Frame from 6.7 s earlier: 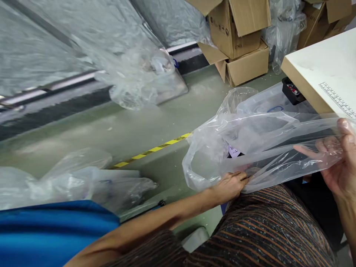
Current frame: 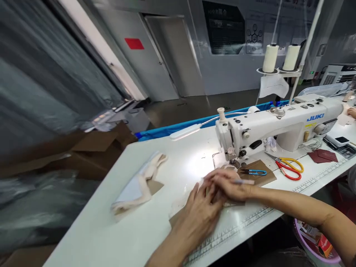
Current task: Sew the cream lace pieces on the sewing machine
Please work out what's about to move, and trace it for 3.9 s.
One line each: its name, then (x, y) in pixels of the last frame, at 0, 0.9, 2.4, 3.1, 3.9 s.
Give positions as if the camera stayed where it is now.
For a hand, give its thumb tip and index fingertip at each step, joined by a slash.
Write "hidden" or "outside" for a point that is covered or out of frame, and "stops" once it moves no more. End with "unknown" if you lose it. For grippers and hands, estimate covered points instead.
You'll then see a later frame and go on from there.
bundle of cream lace pieces: (206, 189) (204, 189) (213, 179) stops
brown paper pattern piece: (181, 217) (199, 200) (220, 184) stops
thin pen-like tool: (242, 182) (242, 195) (249, 187) (248, 183) (249, 178)
left hand: (213, 203)/(229, 189) (199, 212)/(189, 190) (221, 190)/(212, 173) stops
right hand: (213, 179)/(200, 185) (217, 191)/(214, 198) (228, 180)/(225, 186) (229, 178)/(227, 184) (231, 173)/(230, 179)

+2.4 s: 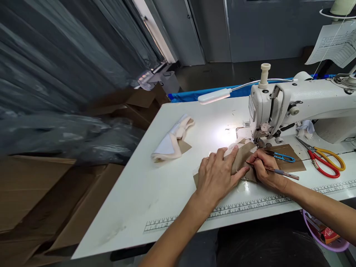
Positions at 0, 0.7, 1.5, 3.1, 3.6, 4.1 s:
bundle of cream lace pieces: (238, 154) (239, 153) (237, 153) (232, 195) (232, 195) hidden
brown paper pattern piece: (244, 159) (242, 159) (242, 159) (232, 209) (226, 182) hidden
thin pen-like tool: (278, 172) (277, 168) (279, 163) hidden hidden hidden
left hand: (244, 166)/(236, 147) (245, 169)/(235, 147) (245, 168)/(235, 147) (220, 208)/(228, 193) (188, 148)/(194, 151) (160, 149)/(163, 155)
right hand: (254, 159)/(250, 164) (255, 157)/(252, 162) (258, 153)/(256, 158) (232, 215)/(227, 192) (219, 186)/(224, 172) unknown

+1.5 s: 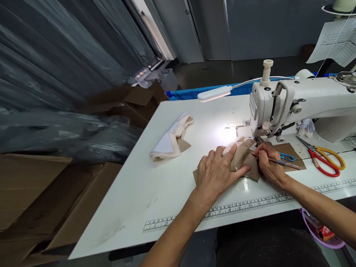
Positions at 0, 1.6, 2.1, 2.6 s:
bundle of cream lace pieces: (238, 152) (233, 194) (232, 195) hidden
brown paper pattern piece: (243, 158) (233, 209) (226, 182) hidden
left hand: (245, 167)/(235, 146) (221, 207)/(228, 192) (188, 147)/(193, 150) (159, 148)/(162, 154)
right hand: (259, 152)/(257, 157) (232, 214)/(227, 192) (219, 186)/(224, 171) unknown

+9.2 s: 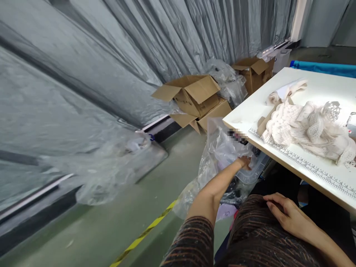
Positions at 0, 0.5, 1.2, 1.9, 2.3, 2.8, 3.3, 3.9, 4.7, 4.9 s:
bundle of cream lace pieces: (289, 125) (289, 125) (286, 126) (294, 100) (309, 93) stops
small stack of cream lace pieces: (325, 133) (325, 133) (335, 138) (352, 146) (349, 154) outside outside (353, 163) (339, 159) (306, 146)
brown paper pattern piece: (264, 123) (264, 123) (264, 123) (264, 123) (264, 123) (264, 123) (264, 123) (264, 123) (264, 123) (268, 114)
right hand: (266, 203)/(259, 200) (334, 207)/(312, 194) (353, 140)/(342, 138) outside/(345, 138) outside (353, 154)/outside outside outside (342, 154)/(340, 139) (316, 137)/(312, 141)

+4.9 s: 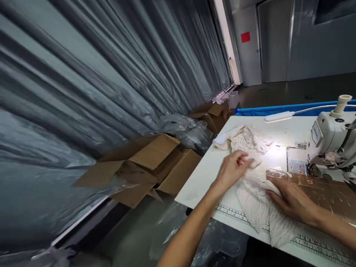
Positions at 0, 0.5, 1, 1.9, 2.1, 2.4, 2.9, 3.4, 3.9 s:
small stack of cream lace pieces: (264, 208) (255, 195) stops
brown paper pattern piece: (231, 157) (228, 153) (299, 241) (270, 178) (271, 177) (283, 155) (282, 154) (279, 155) (288, 150)
left hand: (252, 162)/(248, 160) (223, 153)/(223, 145) (274, 192)/(287, 195) (267, 163)/(281, 159) unknown
right hand: (269, 191)/(270, 193) (270, 183)/(263, 173) (320, 207)/(308, 181) (297, 180)/(285, 173) (286, 159)/(277, 141) (306, 187)/(295, 161) (310, 200)/(296, 185) (313, 199)/(296, 185) (315, 195)/(301, 181)

